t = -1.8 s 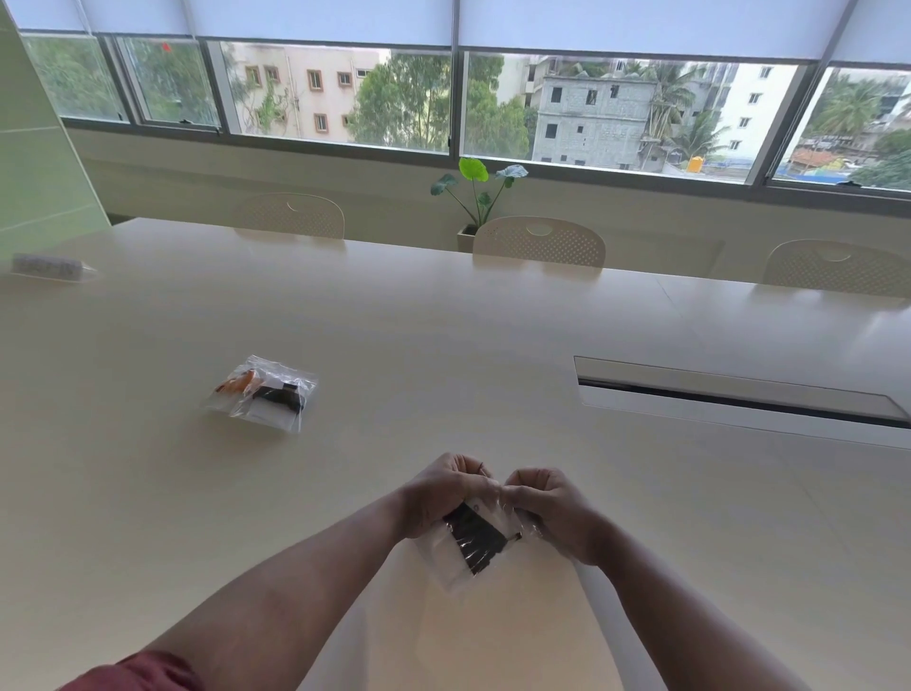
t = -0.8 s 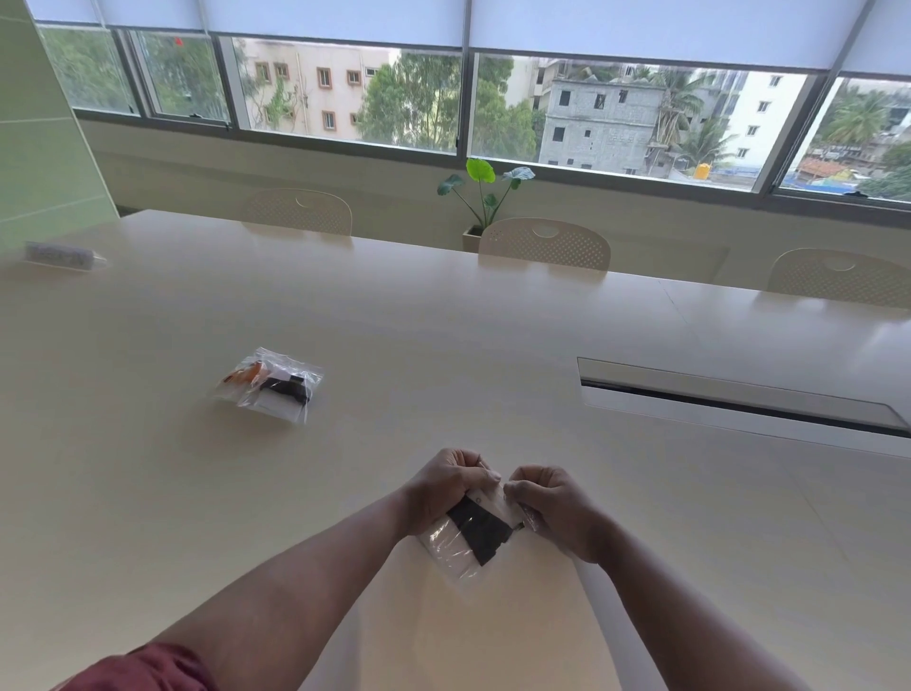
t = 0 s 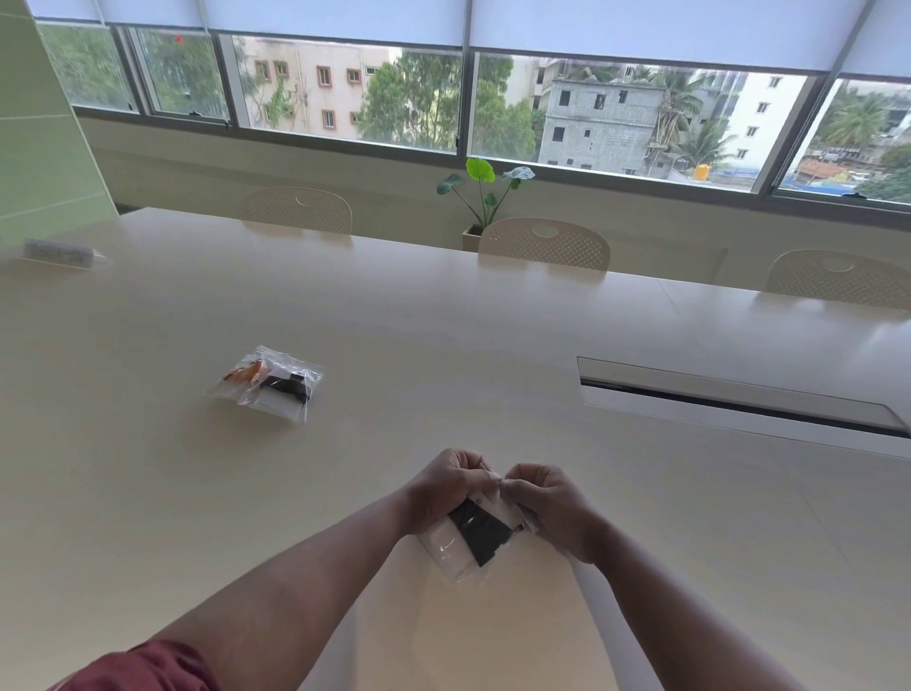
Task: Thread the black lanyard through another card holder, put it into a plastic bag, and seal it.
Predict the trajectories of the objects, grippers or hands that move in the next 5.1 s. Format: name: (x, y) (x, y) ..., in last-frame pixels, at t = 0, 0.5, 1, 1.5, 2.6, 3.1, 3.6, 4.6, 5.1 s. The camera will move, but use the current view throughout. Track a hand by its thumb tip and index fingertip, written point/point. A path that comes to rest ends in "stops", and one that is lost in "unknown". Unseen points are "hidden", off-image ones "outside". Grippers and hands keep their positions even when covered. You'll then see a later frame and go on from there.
left hand: (500, 482)/(493, 488) (496, 479)/(489, 481) (496, 475)/(495, 488) (493, 466)/(487, 484) (503, 495)/(501, 493) (501, 498)/(496, 493) (494, 505)/(493, 498) (507, 497)/(499, 495) (507, 498)/(497, 500)

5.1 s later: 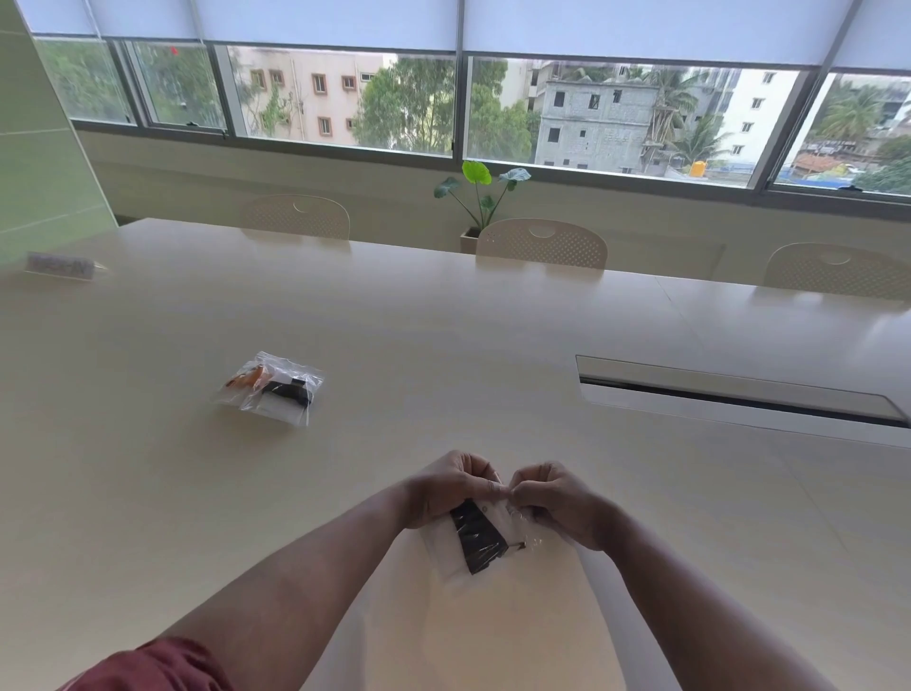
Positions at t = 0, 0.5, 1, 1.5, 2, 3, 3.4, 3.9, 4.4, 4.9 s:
plastic bag with card holder and black lanyard: (478, 536) (479, 537) (476, 538) (478, 521) (474, 498) stops
left hand: (508, 496)/(498, 498) (508, 497)/(499, 498) (503, 496)/(497, 498) (490, 462)/(484, 479) (461, 446)/(463, 459) (466, 449)/(466, 464) (468, 451)/(470, 464) (473, 454)/(475, 468) (476, 456)/(481, 470) (463, 450)/(468, 460)
right hand: (507, 502)/(514, 507) (513, 506)/(517, 509) (504, 502)/(510, 507) (499, 488)/(515, 500) (517, 474)/(526, 488) (512, 484)/(521, 494) (510, 481)/(521, 497) (506, 483)/(522, 498) (513, 484)/(524, 498) (498, 492)/(501, 466)

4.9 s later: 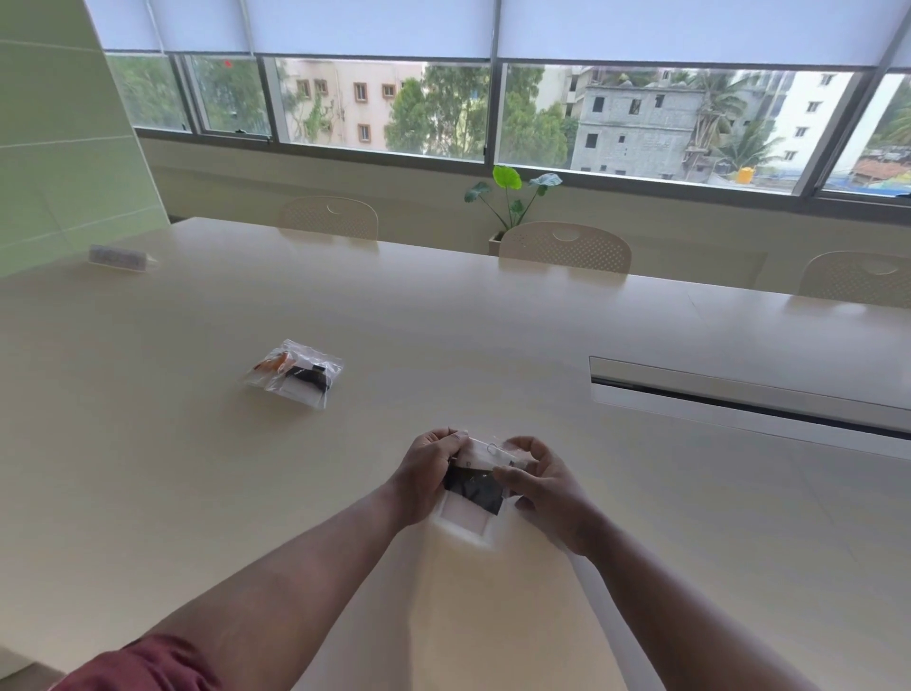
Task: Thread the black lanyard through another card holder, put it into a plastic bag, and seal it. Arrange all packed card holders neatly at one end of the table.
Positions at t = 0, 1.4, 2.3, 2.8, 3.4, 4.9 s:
plastic bag with card holder and black lanyard: (474, 489) (319, 367) (312, 374) (307, 376) (308, 376) (188, 359)
left hand: (464, 436)/(468, 446) (306, 378)/(306, 363) (303, 386)/(298, 365) (288, 390)/(278, 361) (231, 374)/(238, 341) (187, 343)/(218, 355)
right hand: (493, 477)/(500, 454) (305, 405)/(334, 369) (294, 407)/(334, 367) (293, 406)/(332, 367) (296, 413)/(329, 369) (180, 370)/(180, 352)

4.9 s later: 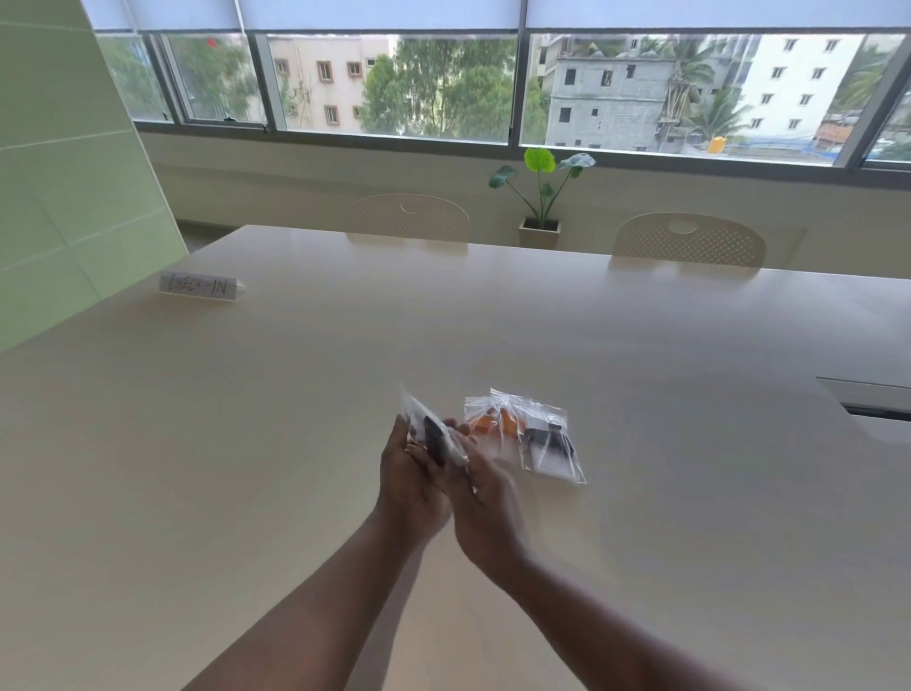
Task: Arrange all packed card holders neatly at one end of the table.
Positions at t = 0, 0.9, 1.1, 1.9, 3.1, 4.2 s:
plastic bag with card holder and black lanyard: (436, 440) (415, 450) (408, 460) (413, 458) (411, 456) (402, 457)
plastic bag with card holder and black lanyard: (549, 445) (546, 438) (557, 430) (447, 444) (435, 445) (428, 449)
plastic bag with card holder and orange lanyard: (508, 425) (508, 425) (508, 425) (508, 425) (542, 411) (446, 441)
left hand: (410, 413)/(456, 426) (419, 422)/(447, 434) (423, 451)/(447, 436) (433, 426)/(465, 428) (427, 434)/(452, 429) (411, 433)/(447, 429)
right hand: (451, 462)/(439, 436) (553, 470)/(545, 440) (580, 463)/(571, 434) (467, 468)/(459, 437) (566, 441)/(560, 424) (495, 447)/(523, 422)

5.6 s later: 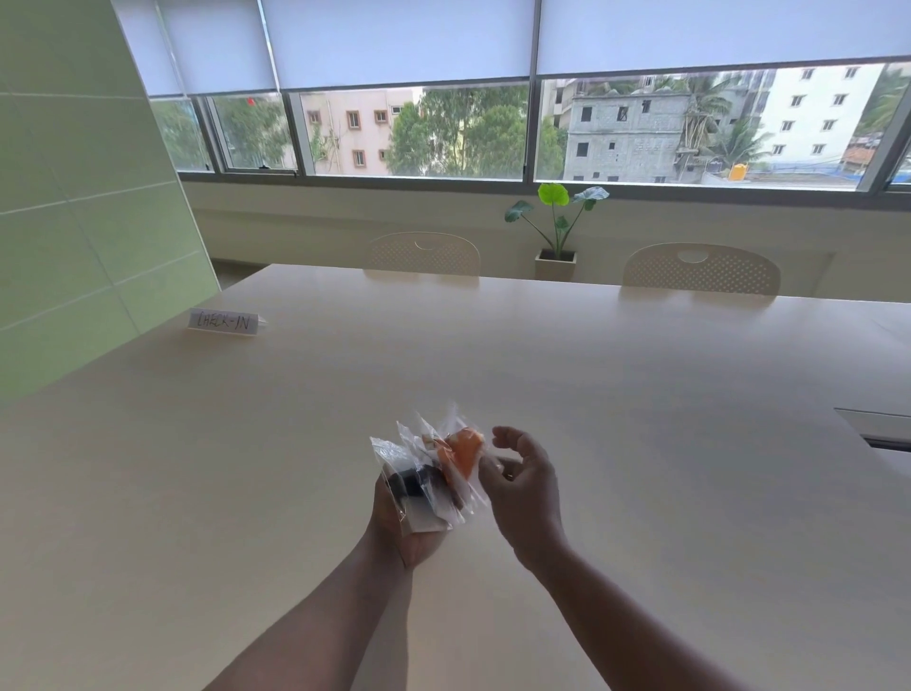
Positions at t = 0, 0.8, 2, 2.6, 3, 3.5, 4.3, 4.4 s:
plastic bag with card holder and black lanyard: (406, 486) (426, 482) (142, 556) outside outside (14, 430) (85, 376) (95, 368)
left hand: (438, 447)/(455, 442) (430, 435)/(479, 449) (92, 501)/(144, 498) outside outside outside/(13, 398) (64, 371)/(92, 346) (69, 365)/(98, 341)
right hand: (482, 456)/(491, 436) (420, 492)/(467, 444) (129, 556)/(166, 521) outside outside (7, 426)/(54, 402) (91, 376)/(103, 367) (102, 373)/(111, 364)

